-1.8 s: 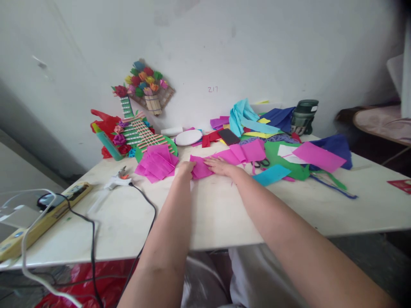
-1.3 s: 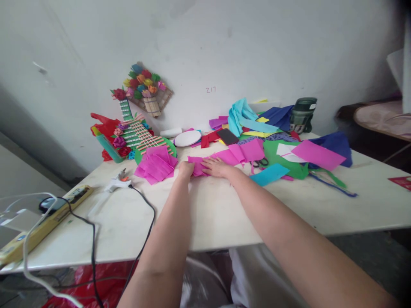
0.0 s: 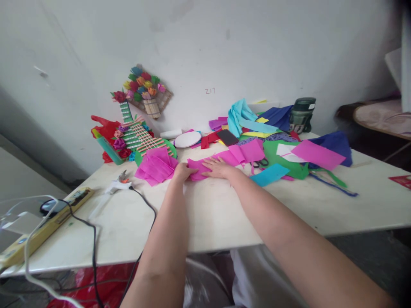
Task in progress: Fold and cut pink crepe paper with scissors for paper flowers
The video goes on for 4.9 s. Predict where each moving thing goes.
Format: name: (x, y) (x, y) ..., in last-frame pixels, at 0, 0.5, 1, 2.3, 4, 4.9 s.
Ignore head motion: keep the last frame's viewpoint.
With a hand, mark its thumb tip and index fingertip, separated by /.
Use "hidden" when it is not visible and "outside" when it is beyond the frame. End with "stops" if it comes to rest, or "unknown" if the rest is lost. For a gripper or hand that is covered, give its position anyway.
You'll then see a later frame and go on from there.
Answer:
right hand: (201, 174)/(202, 163) (208, 164)/(206, 155) (200, 173)/(196, 166) (200, 177)/(198, 159) (203, 175)/(197, 170) (204, 176)/(198, 170)

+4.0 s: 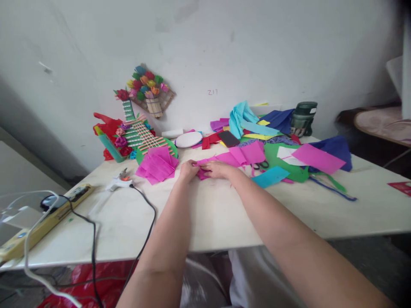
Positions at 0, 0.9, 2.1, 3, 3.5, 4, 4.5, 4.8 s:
left hand: (198, 168)/(196, 164) (203, 169)/(200, 173) (203, 168)/(202, 169) (205, 170)/(203, 166) (206, 170)/(202, 165) (206, 171)/(202, 166) (203, 171)/(203, 167) (200, 166)/(198, 163)
right hand: (204, 175)/(198, 170) (204, 176)/(199, 170) (206, 178)/(200, 160) (207, 178)/(199, 160) (211, 168)/(205, 159) (206, 170)/(204, 169) (209, 174)/(205, 171) (208, 174)/(202, 172)

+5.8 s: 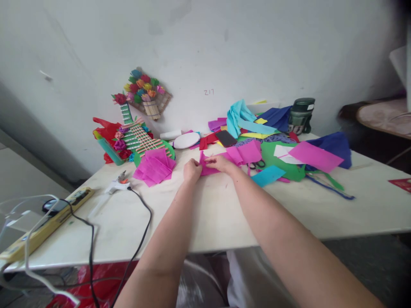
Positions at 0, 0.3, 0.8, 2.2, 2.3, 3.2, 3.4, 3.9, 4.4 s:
long pink crepe paper strip: (229, 156) (230, 154) (222, 161) (214, 152) (213, 153) (213, 154) (213, 154) (207, 155) (209, 154)
black-handled scissors: (254, 164) (254, 164) (254, 164) (254, 164) (254, 164) (248, 139) (240, 134) (208, 158) (218, 169)
left hand: (200, 167)/(199, 166) (200, 165)/(198, 164) (200, 165)/(200, 165) (195, 163)/(195, 162) (195, 163)/(195, 163) (195, 163)/(195, 162) (196, 161)/(196, 162) (195, 159)/(195, 160) (194, 158)/(193, 160)
right hand: (206, 166)/(203, 162) (209, 157)/(207, 154) (219, 145)/(219, 152) (242, 144)/(242, 142) (251, 152)/(251, 149) (253, 146)/(255, 141) (242, 142)/(245, 135) (206, 154)/(211, 158) (218, 164)/(224, 173)

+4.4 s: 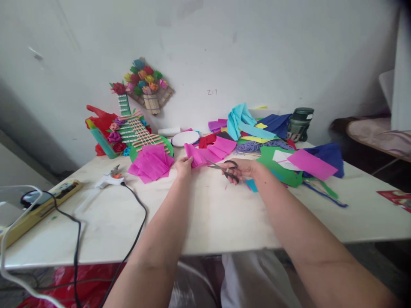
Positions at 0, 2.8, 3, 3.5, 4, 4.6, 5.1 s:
black-handled scissors: (224, 169) (210, 167) stops
right hand: (219, 165)/(224, 174) (206, 163)/(208, 170) (206, 163)/(208, 171) (204, 166)/(208, 171) (204, 166)/(208, 171) (205, 163)/(208, 170) (205, 163)/(209, 169)

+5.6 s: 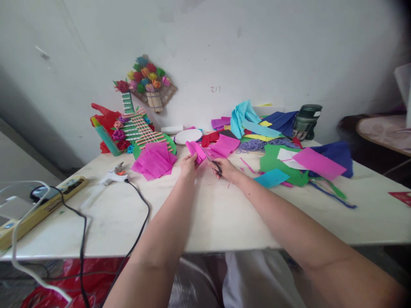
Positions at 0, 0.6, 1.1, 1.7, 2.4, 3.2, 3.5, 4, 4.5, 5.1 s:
left hand: (197, 154)/(195, 156) (201, 153)/(199, 154) (202, 153)/(199, 155) (202, 152)/(198, 155) (202, 152)/(198, 155) stops
right hand: (207, 163)/(212, 168) (210, 160)/(213, 166) (210, 161)/(213, 166) (208, 162)/(213, 164) (209, 162)/(211, 159) (212, 157)/(214, 161) (212, 157)/(214, 159) stops

